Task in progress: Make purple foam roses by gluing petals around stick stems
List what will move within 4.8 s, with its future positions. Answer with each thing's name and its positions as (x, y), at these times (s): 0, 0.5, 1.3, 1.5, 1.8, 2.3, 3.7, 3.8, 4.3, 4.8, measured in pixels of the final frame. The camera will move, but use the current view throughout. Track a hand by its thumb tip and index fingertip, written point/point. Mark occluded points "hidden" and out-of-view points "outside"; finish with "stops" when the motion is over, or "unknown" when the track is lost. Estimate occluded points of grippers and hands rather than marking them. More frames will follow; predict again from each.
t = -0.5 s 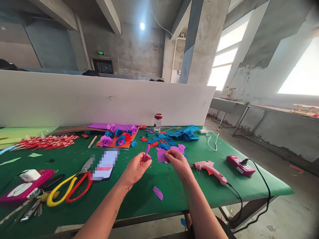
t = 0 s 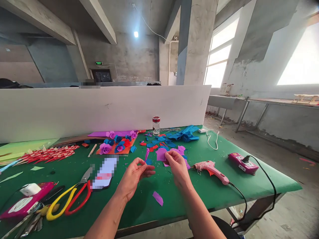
purple foam petal: (161, 155) (163, 153) (160, 155) (157, 156) (156, 156) stops
left hand: (150, 162)/(146, 167) (153, 163)/(150, 164) (155, 167)/(153, 165) (156, 167)/(154, 166) stops
right hand: (165, 152)/(165, 157) (167, 151)/(167, 155) (164, 152)/(164, 158) (161, 153)/(162, 159) (160, 154)/(160, 159) (160, 154)/(161, 159) (155, 159)/(157, 157) (153, 162)/(156, 158) (151, 164)/(155, 159) (149, 165)/(150, 165)

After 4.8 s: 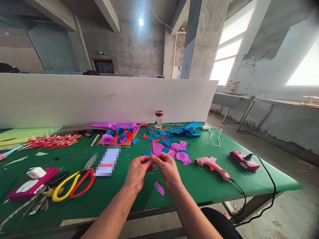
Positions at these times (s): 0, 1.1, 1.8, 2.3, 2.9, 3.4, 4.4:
purple foam petal: (158, 149) (156, 151) (153, 151) (153, 151) (152, 151) (153, 149) (150, 149)
left hand: (159, 159)/(157, 159) (154, 157)/(155, 156) (152, 156)/(151, 156) (153, 156)/(152, 156) (153, 156)/(152, 157) (154, 157)/(152, 157) (152, 155)/(149, 157)
right hand: (152, 156)/(152, 156) (154, 159)/(157, 160) (150, 162)/(154, 161) (150, 163)/(154, 162) (149, 164)/(153, 163) (154, 156)/(155, 159) (152, 163)/(151, 164)

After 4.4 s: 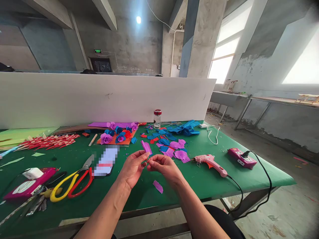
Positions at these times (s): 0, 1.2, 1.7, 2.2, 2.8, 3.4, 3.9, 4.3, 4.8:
stick stem with purple bud: (146, 147) (147, 148) (147, 148) (145, 149) (150, 147) (147, 150) (150, 159) (153, 163) (158, 158)
left hand: (151, 153)/(148, 155) (151, 154)/(149, 157) (152, 155)/(148, 158) (152, 156)/(146, 159) (151, 154)/(151, 155) (152, 157)/(148, 160) (155, 164)/(148, 167) (157, 168)/(153, 170) (162, 168)/(160, 171)
right hand: (150, 161)/(149, 163) (148, 160)/(148, 164) (148, 162)/(147, 165) (147, 164)/(148, 165) (150, 162)/(151, 165) (149, 168)/(148, 168) (150, 172)/(153, 166) (150, 169)/(154, 167) (155, 168)/(157, 163)

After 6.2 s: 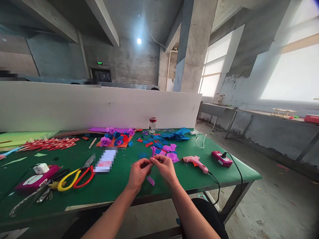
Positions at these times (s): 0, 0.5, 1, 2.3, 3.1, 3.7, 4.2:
stick stem with purple bud: (154, 151) (151, 151) (153, 152) (145, 154) (141, 148) (148, 155) (145, 152)
left hand: (155, 162)/(153, 166) (154, 162)/(152, 164) (156, 162)/(153, 166) (149, 159)/(148, 159) (147, 153)/(145, 155) (155, 158)/(154, 158) (151, 155)/(150, 156)
right hand: (151, 159)/(151, 161) (159, 152)/(157, 158) (152, 158)/(151, 159) (147, 165)/(147, 165) (149, 162)/(147, 166) (175, 150)/(177, 153) (175, 150)/(175, 152)

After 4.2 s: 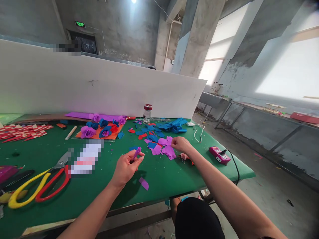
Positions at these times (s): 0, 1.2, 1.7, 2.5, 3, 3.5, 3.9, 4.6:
pink hot glue gun: (185, 157) (185, 157) (185, 157) (192, 158) (185, 153) (180, 162) (170, 160) (164, 161)
stick stem with purple bud: (137, 153) (138, 153) (140, 151) (145, 152) (146, 153) stops
purple foam petal: hidden (155, 154) (146, 163) (146, 167) stops
left hand: (144, 157)/(144, 157) (144, 158)/(143, 158) (147, 158)/(146, 160) (144, 162)/(143, 164) stops
right hand: (172, 146)/(172, 147) (158, 152)/(154, 153) (148, 160)/(147, 159) (198, 163)/(200, 167) (186, 164)/(185, 160) (179, 168)/(180, 170) (170, 167)/(171, 169) (165, 169)/(161, 162)

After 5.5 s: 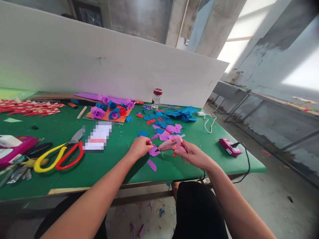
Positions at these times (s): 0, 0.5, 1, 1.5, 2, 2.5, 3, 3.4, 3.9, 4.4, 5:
pink hot glue gun: (172, 144) (201, 129) (220, 121) (232, 122) (229, 121) (230, 121) (192, 135) (176, 147) (178, 142) (188, 138) (184, 144)
stick stem with purple bud: (154, 137) (151, 135) (156, 109) (184, 143) (170, 117) (175, 106) (153, 137) (153, 137) (154, 140) (156, 137) (155, 137)
purple foam petal: (154, 151) (153, 147) (160, 121) (165, 120) (171, 119) (177, 118) (152, 153) (152, 155) (155, 153) (163, 152) (152, 155)
left hand: (152, 147)/(151, 149) (149, 143)/(149, 145) (159, 117)/(157, 117) (178, 143)/(176, 146) (168, 125)/(167, 125) (175, 117)/(172, 117) (152, 149)/(153, 146) (150, 149)/(150, 150) (148, 150)/(149, 153) (155, 147)/(153, 149) (149, 150)/(151, 149)
right hand: (174, 151)/(173, 149) (201, 132)/(196, 136) (216, 123)/(208, 127) (227, 122)/(219, 126) (223, 122)/(215, 126) (224, 122)/(215, 126) (193, 139)/(189, 144) (178, 153)/(175, 154) (181, 148)/(176, 149) (190, 144)/(186, 148) (187, 149)/(184, 153)

